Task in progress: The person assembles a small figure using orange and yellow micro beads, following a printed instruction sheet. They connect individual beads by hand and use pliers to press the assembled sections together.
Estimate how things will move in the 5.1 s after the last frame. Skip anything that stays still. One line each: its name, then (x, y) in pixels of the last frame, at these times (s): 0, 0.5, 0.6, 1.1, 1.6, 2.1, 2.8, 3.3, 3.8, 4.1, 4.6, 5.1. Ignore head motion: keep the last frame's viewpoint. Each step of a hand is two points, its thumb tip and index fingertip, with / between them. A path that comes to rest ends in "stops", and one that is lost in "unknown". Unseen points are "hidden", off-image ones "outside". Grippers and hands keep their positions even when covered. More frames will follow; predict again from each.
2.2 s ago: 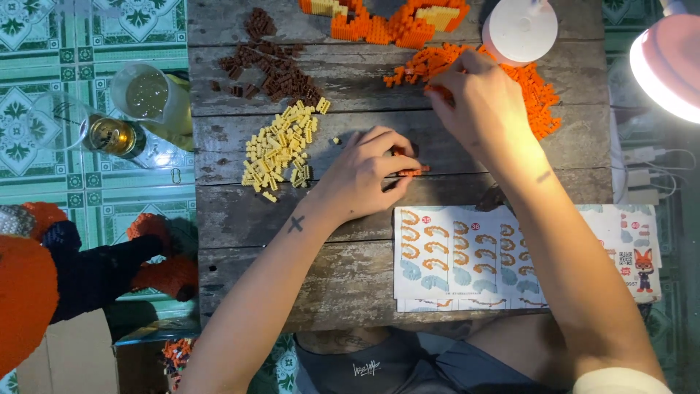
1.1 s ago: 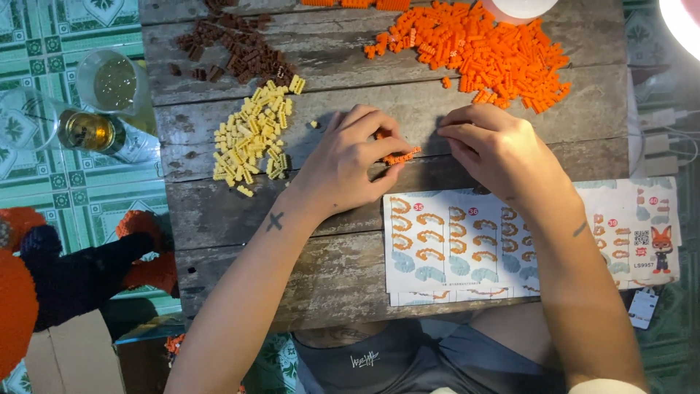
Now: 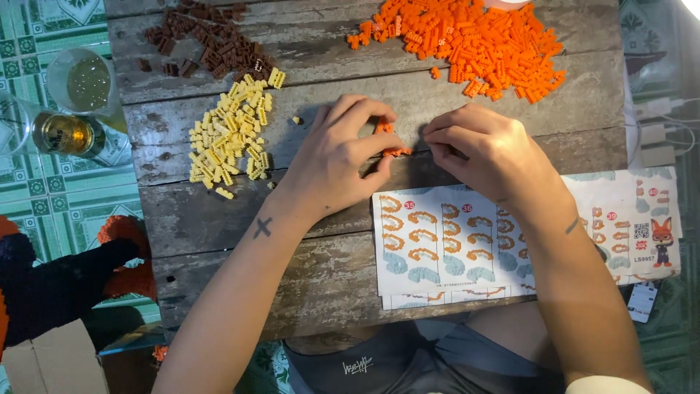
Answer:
curved orange brick assembly: (390, 142) (402, 127) (403, 128) (404, 129) (404, 129) (398, 125) (379, 152) stops
right hand: (437, 150)/(431, 140) (429, 160)/(425, 152) (426, 162)/(422, 155) (418, 166)/(419, 160) (418, 160)/(418, 161) (431, 155)/(430, 150) (429, 141)/(424, 129) (427, 132)/(427, 122) (427, 135)/(424, 125) (423, 148)/(414, 139) (417, 147)/(421, 148) (419, 147)/(419, 150)

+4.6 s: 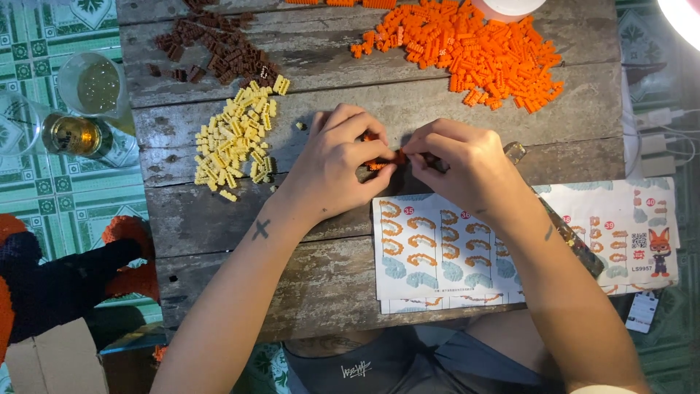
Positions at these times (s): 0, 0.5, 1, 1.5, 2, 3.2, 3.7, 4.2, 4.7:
curved orange brick assembly: (380, 163) (379, 163) (381, 162) (389, 161) (406, 165) (400, 163) stops
left hand: (391, 164)/(387, 162) (390, 163)/(389, 161) (390, 166)/(390, 156) (390, 165)/(398, 147) (399, 142)/(407, 137) (396, 113)/(400, 112) stops
right hand: (415, 155)/(418, 156) (417, 155)/(416, 158) (419, 154)/(413, 149) (418, 148)/(412, 136) (462, 102)/(468, 92) (437, 119)/(430, 113) (429, 118)/(427, 114) stops

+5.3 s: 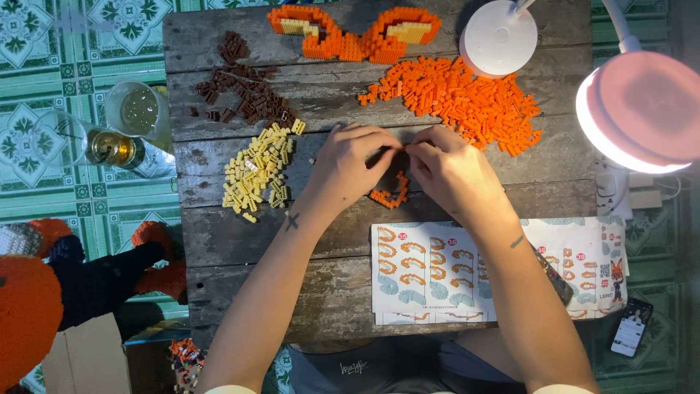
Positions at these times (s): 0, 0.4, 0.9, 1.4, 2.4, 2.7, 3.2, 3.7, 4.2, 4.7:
curved orange brick assembly: (394, 196) (394, 196) (394, 196) (394, 196) (394, 196) (394, 196) (394, 196) (393, 197) (402, 195) (404, 182)
straight orange brick strip: (402, 148) (403, 151) (400, 147) (394, 154) (392, 145) (391, 144) (391, 144) (392, 136) (383, 137) (385, 148)
left hand: (392, 146)/(399, 146) (375, 102)/(375, 95) (385, 136)/(381, 137) (379, 143)/(380, 138) (379, 145)/(386, 141) (379, 147)/(388, 143) (380, 147)/(389, 145) (380, 144)/(376, 143) (375, 143)/(392, 134) (385, 152)/(394, 141)
right hand: (417, 159)/(415, 151) (416, 160)/(420, 157) (412, 156)/(410, 148) (408, 161)/(405, 153) (408, 151)/(405, 150) (406, 149)/(404, 149) (403, 152)/(403, 149) (410, 177)/(413, 165) (397, 187)/(404, 170) (405, 171)/(403, 160)

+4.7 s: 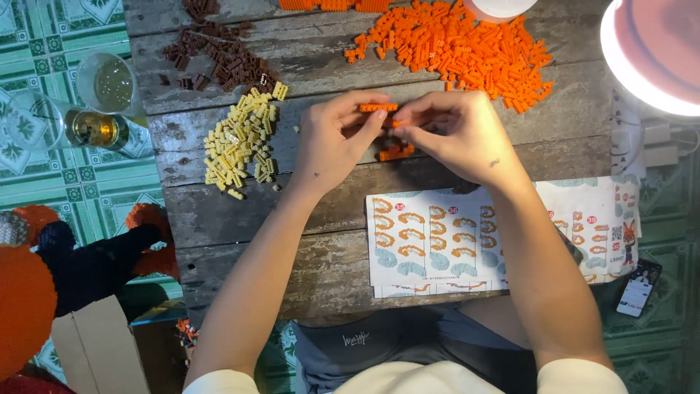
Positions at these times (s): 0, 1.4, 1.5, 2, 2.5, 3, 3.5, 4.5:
curved orange brick assembly: (400, 146) (405, 134) (404, 133) (402, 134) (407, 141) (405, 146) (422, 148) (420, 150)
straight orange brick strip: (378, 107) (385, 109) (384, 109) (384, 109) (393, 112) (390, 113) (407, 116) hidden
left hand: (379, 112)/(388, 99) (386, 115)/(392, 98) (386, 113)/(392, 96) (384, 112)/(393, 96) (388, 125)/(391, 103) (381, 110)/(390, 99) (322, 87)/(336, 73) (367, 99)/(362, 84)
right hand: (402, 133)/(400, 121) (408, 111)/(411, 99) (407, 111)/(410, 100) (405, 113)/(405, 99) (414, 123)/(405, 110) (407, 123)/(404, 115) (422, 125)/(428, 121) (393, 70)/(387, 46)

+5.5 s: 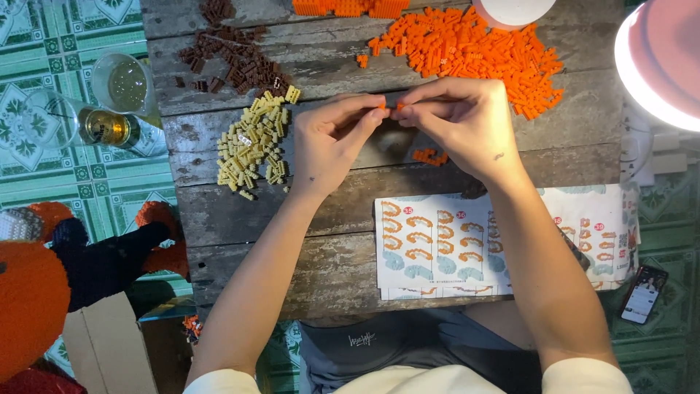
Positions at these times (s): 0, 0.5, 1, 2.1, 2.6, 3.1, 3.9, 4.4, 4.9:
right hand: (407, 116)/(406, 102) (402, 116)/(407, 103) (402, 117)/(406, 104) (399, 117)/(403, 106) (409, 102)/(409, 89) (413, 53)/(419, 37) (402, 111)/(401, 101) (405, 122)/(407, 110) (406, 122)/(404, 112)

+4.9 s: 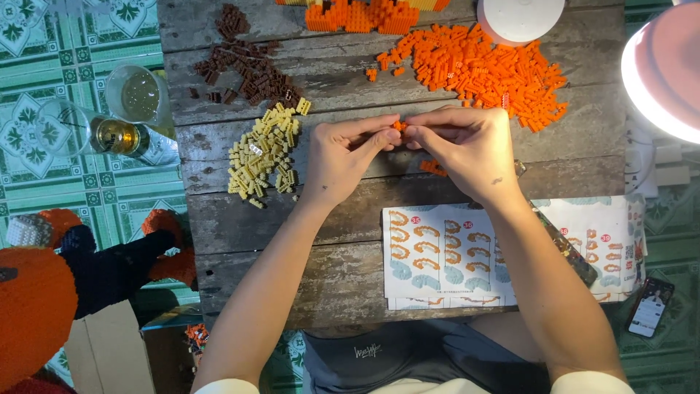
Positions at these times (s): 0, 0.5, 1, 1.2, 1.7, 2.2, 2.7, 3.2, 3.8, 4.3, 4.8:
curved orange brick assembly: (433, 167) (433, 167) (433, 167) (433, 167) (433, 167) (435, 150) (431, 158) stops
left hand: (391, 131)/(395, 113) (393, 134)/(395, 115) (395, 133)/(396, 115) (395, 133)/(399, 115) (399, 138)/(400, 128) (396, 139)/(394, 130) (393, 144)/(395, 136) stops
right hand: (411, 133)/(410, 124) (412, 132)/(409, 124) (407, 133)/(407, 126) (406, 132)/(406, 125) (425, 122)/(429, 115) (426, 138)/(421, 124) (420, 139)/(414, 131) (417, 138)/(413, 131) (418, 139)/(413, 132) (418, 139)/(413, 132) (424, 143)/(417, 137)

